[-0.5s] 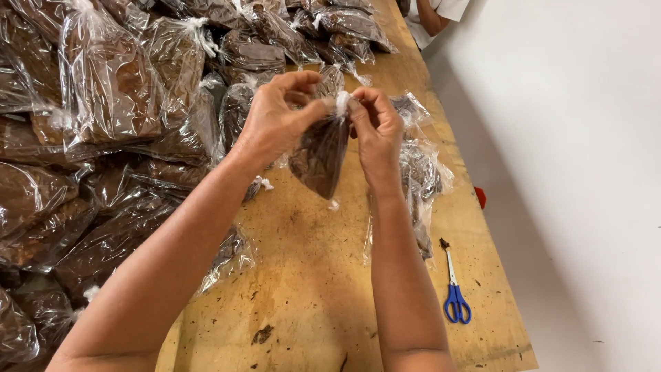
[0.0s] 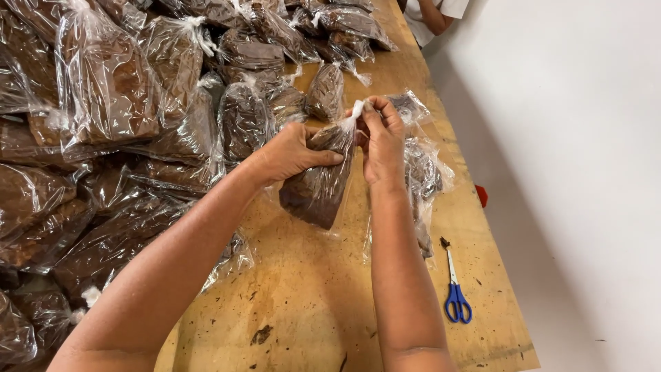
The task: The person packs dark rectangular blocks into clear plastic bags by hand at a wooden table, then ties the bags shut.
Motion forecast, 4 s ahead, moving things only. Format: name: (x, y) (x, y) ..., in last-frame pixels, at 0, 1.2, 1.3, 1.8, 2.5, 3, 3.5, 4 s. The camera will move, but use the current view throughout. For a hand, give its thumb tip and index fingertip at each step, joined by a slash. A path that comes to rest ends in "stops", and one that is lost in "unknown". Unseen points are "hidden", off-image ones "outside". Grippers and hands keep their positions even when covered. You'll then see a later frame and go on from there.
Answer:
knotted clear bag with dark block: (318, 184) (261, 138) (261, 138) (261, 138) (261, 138) (261, 138) hidden hidden
open clear bag with dark block: (416, 215) (416, 215) (416, 215) (416, 215) (416, 215) (397, 161) (316, 133) (366, 135)
large tied bag of brown blocks: (171, 68) (171, 68) (182, 65) (190, 78) (216, 92) stops
left hand: (340, 163)/(337, 152) (261, 97)/(254, 59) (262, 103)/(243, 69) (255, 105)/(238, 72) (369, 169)/(353, 160) (379, 126)/(379, 129) (298, 71)/(294, 77) (320, 93)/(312, 114)
right hand: (367, 103)/(366, 105) (304, 157)/(304, 155) (304, 155)/(303, 156) (306, 154)/(303, 157) (301, 161)/(304, 154) (294, 160)/(296, 150) (364, 121)/(356, 123) (408, 123)/(401, 123)

